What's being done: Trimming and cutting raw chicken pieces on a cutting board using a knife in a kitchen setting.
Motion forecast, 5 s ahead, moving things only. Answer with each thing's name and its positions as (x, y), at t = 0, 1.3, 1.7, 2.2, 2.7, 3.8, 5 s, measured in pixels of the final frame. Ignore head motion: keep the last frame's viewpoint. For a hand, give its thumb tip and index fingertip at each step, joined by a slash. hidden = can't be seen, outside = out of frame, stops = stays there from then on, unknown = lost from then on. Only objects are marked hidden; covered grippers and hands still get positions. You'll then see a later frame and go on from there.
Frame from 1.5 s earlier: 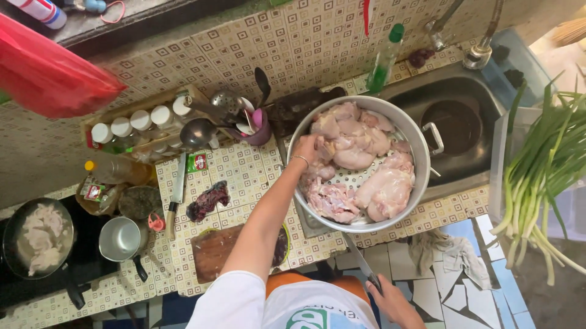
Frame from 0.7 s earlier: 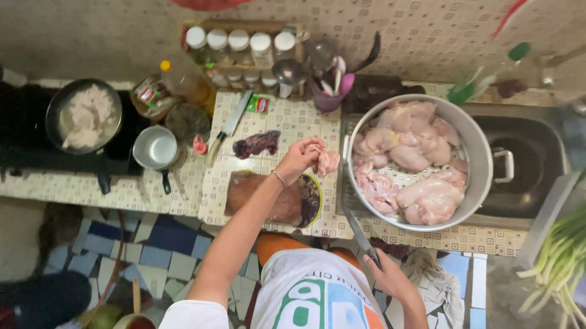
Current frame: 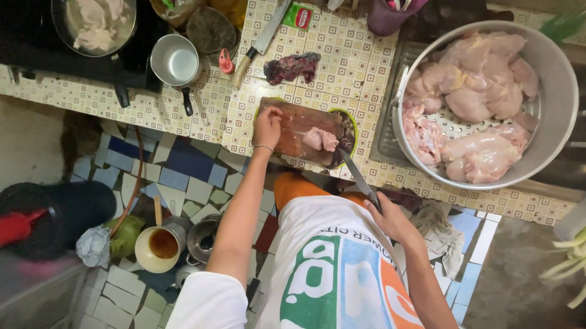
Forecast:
dark-handled kitchen knife: (360, 180) (371, 185) (377, 181) (350, 176) (299, 185) (317, 171) (313, 178)
raw chicken piece: (320, 140) (320, 140) (314, 138) (309, 139) (278, 122) (285, 131) (293, 119)
left hand: (274, 119)/(281, 115) (432, 152)/(449, 117) (332, 131)/(343, 116) (312, 134)/(317, 131) (287, 114)/(290, 102) (276, 135)/(274, 130) (304, 152)/(305, 139)
right hand: (368, 203)/(378, 194) (370, 200)/(375, 203) (382, 206)/(384, 204) (350, 199)/(355, 206) (292, 206)/(293, 215) (312, 196)/(317, 204) (303, 200)/(307, 207)

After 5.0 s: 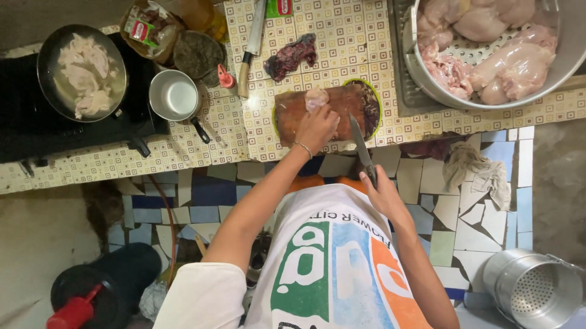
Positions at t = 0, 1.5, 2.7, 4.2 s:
dark-handled kitchen knife: (363, 150) (344, 141) (365, 137) (362, 142)
raw chicken piece: (318, 102) (318, 116) stops
left hand: (337, 132)/(334, 118) (316, 96)/(319, 92) (311, 104)/(315, 97) (320, 122)/(319, 107)
right hand: (362, 175)/(367, 181) (342, 167)/(345, 172) (362, 165)/(364, 169) (359, 166)/(361, 169)

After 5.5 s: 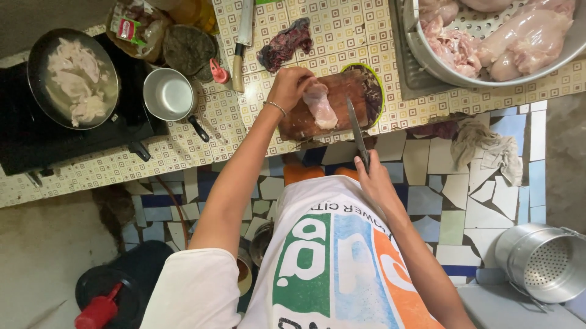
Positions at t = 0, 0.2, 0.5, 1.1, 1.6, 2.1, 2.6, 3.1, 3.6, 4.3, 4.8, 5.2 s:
dark-handled kitchen knife: (358, 134) (341, 134) (336, 131) (337, 132) (370, 136) (459, 139) (473, 141) (473, 138) (481, 139) (480, 126) (431, 118) (348, 125)
left hand: (315, 78)/(316, 79) (307, 73)/(308, 74) (300, 66)/(302, 66) (308, 8)/(306, 7) outside unknown
right hand: (357, 160)/(361, 163) (349, 159)/(353, 159) (347, 156)/(354, 154) (350, 157)/(355, 162) (379, 157)/(384, 163) (473, 162)/(462, 158) (482, 164)/(475, 176) (486, 162)/(471, 169) (487, 161)/(485, 175) (488, 149)/(487, 163) (445, 143)/(443, 146) (360, 149)/(361, 146)

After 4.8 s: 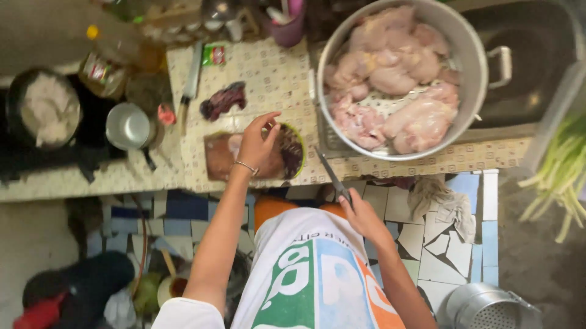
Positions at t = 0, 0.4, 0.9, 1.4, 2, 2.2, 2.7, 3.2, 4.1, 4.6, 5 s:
dark-handled kitchen knife: (333, 177) (261, 174) (244, 169) (245, 169) (249, 174) (248, 164) (248, 159) (254, 169) (258, 182) (246, 164) (254, 176)
raw chicken piece: (236, 144) (245, 156) (248, 154) (244, 154) (245, 156) (244, 154) (245, 150) (247, 152) (245, 150) stops
left hand: (279, 127)/(282, 114) (242, 175)/(239, 168) (246, 174)/(245, 168) (242, 173)/(242, 168) (242, 173)/(243, 168) (242, 173)/(243, 168) stops
right hand: (340, 201)/(343, 203) (267, 197)/(273, 194) (246, 195)/(257, 189) (247, 196)/(257, 191) (249, 199)/(259, 194) (249, 188)/(258, 181) (250, 187)/(260, 180) (256, 197)/(267, 189) (259, 209)/(272, 203) (246, 189)/(256, 184) (255, 203)/(267, 198)

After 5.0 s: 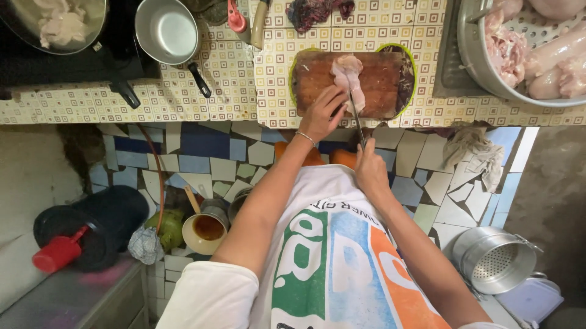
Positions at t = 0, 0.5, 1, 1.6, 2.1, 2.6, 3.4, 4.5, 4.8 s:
dark-handled kitchen knife: (355, 115) (359, 124) (360, 129) (365, 135) (367, 136) (366, 160) (352, 126) (354, 114) (347, 104)
left hand: (347, 107)/(349, 98) (349, 108)/(350, 100) (346, 107)/(349, 98) (343, 106)/(347, 95) (341, 104)/(345, 95) (341, 104)/(343, 95) (330, 105)/(332, 96) (330, 92)/(331, 84) (335, 89)/(335, 81)
right hand: (358, 148)/(367, 142) (359, 151)/(367, 148) (366, 163)/(377, 157) (370, 169)/(381, 163) (368, 168)/(379, 162) (376, 189)/(385, 183) (353, 154)/(361, 152) (351, 145)/(361, 142) (344, 136)/(353, 132)

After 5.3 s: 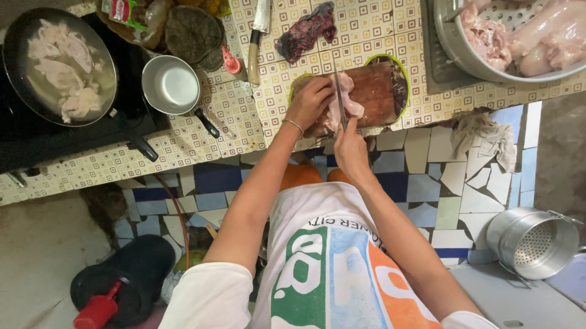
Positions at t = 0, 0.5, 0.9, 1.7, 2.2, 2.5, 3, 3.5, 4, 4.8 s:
dark-handled kitchen knife: (341, 102) (343, 100) (343, 99) (345, 107) (345, 113) (354, 151) (367, 130) (367, 129) (320, 104) (355, 157)
small raw chicken strip: hidden hidden hidden hidden hidden hidden hidden (307, 96) (302, 117) (310, 115)
left hand: (335, 96)/(333, 91) (336, 92)/(335, 88) (336, 92)/(335, 87) (337, 96)/(337, 88) (336, 97)/(336, 89) (342, 101)/(336, 89) (328, 111)/(327, 97) (298, 106)/(308, 96) (294, 131)/(300, 122) (317, 123)/(328, 106)
right hand: (341, 127)/(351, 122) (344, 131)/(356, 122) (343, 125)/(355, 117) (343, 137)/(354, 129) (348, 152)/(358, 146) (358, 176)/(366, 172) (366, 159)/(373, 160) (367, 158)/(374, 158) (325, 131)/(334, 123) (358, 186)/(361, 186)

